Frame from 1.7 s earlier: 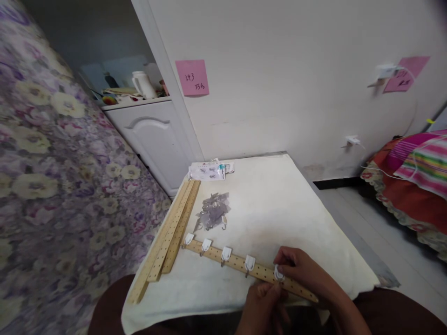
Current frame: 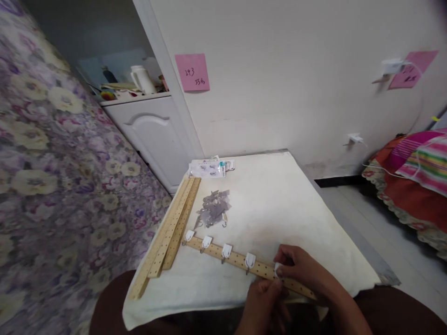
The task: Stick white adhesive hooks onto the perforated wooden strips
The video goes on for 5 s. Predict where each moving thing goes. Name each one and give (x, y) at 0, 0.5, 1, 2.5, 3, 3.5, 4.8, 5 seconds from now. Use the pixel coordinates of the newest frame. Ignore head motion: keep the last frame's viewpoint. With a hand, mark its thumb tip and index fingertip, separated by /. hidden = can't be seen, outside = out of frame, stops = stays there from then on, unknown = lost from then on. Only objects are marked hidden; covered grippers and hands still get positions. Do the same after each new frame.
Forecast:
white adhesive hook: hidden hidden hidden hidden (295, 260) (313, 281) stops
left hand: (281, 277)/(287, 298) (280, 277)/(288, 298) (286, 298)/(287, 314) (283, 255)/(288, 258) (287, 271)/(289, 273) (317, 318)/(310, 318) (315, 286)/(328, 302) (315, 287)/(328, 303)
right hand: (281, 273)/(279, 267) (281, 272)/(278, 267) (286, 253)/(285, 255) (289, 243)/(286, 244) (297, 254)/(292, 253) (311, 276)/(309, 274) stops

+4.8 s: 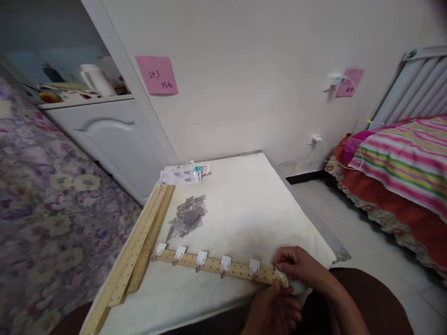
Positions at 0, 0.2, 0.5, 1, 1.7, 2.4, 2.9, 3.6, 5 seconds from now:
white adhesive hook: (281, 274) (281, 275) (281, 275) (281, 276) (282, 277) (282, 276) (281, 275) (281, 275) (275, 283)
right hand: (278, 268)/(277, 270) (279, 269)/(277, 270) (279, 269)/(278, 271) (280, 270)/(278, 270) (280, 271)/(277, 272) (280, 275)/(280, 274) (279, 276)/(279, 272) (275, 263)/(273, 264) (213, 273)/(213, 262)

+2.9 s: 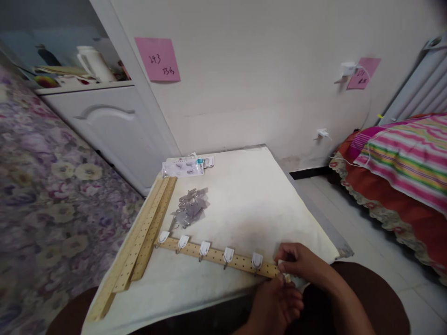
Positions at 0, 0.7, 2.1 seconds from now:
white adhesive hook: (283, 268) (282, 268) (277, 276)
right hand: (281, 269)/(281, 265) (278, 256)/(275, 257) (215, 263)/(214, 253)

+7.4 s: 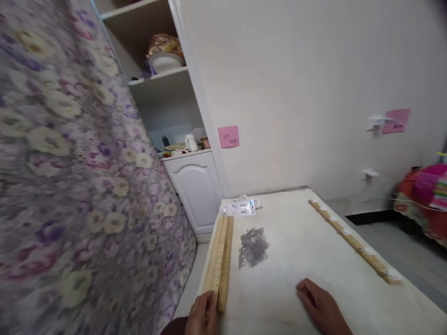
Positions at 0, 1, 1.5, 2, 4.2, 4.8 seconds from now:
perforated wooden strip: (226, 261) (227, 259) (227, 260) (232, 264) (291, 298) (295, 287)
left hand: (219, 300)/(217, 295) (220, 313)/(227, 307) (219, 314)/(227, 307) (231, 311)/(234, 307) (231, 289)/(229, 292) (236, 288)/(237, 282)

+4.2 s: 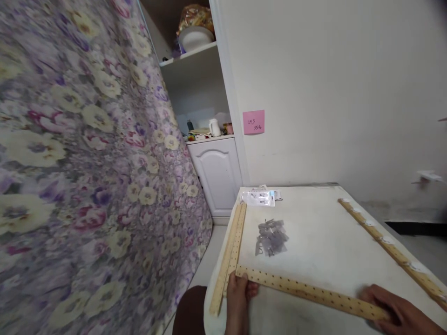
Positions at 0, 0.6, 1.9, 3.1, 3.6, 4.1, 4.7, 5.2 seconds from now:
perforated wooden strip: (311, 292) (315, 283) (323, 285) (313, 286) stops
clear adhesive hook: hidden hidden (257, 248) (257, 248) (251, 245) (254, 248) (254, 265) (252, 269)
left hand: (248, 271)/(245, 273) (252, 271)/(253, 265) stops

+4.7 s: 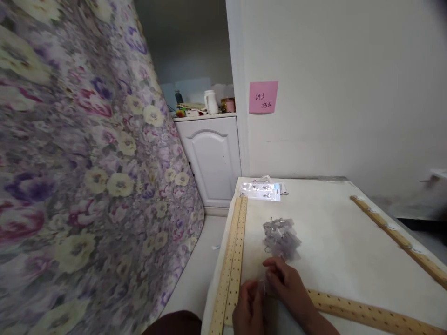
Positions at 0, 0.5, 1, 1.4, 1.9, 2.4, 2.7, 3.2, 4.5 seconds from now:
clear adhesive hook: (265, 282) (261, 284) (262, 282) (262, 281) (264, 280) (265, 280) (265, 279) (265, 280) (258, 267)
left hand: (259, 291)/(258, 285) (261, 299)/(255, 281) (260, 291)/(256, 282) (261, 292)/(255, 281) (269, 288)/(265, 285) (267, 288)/(267, 287) (268, 287)/(268, 287) (267, 289)/(269, 293) (270, 305)/(264, 303)
right hand: (270, 273)/(265, 267) (272, 268)/(266, 267) (273, 270)/(268, 268) (273, 268)/(268, 267) (274, 269)/(267, 267) (275, 279)/(265, 266) (277, 284)/(265, 266) (277, 284)/(266, 269) (328, 307)/(318, 295)

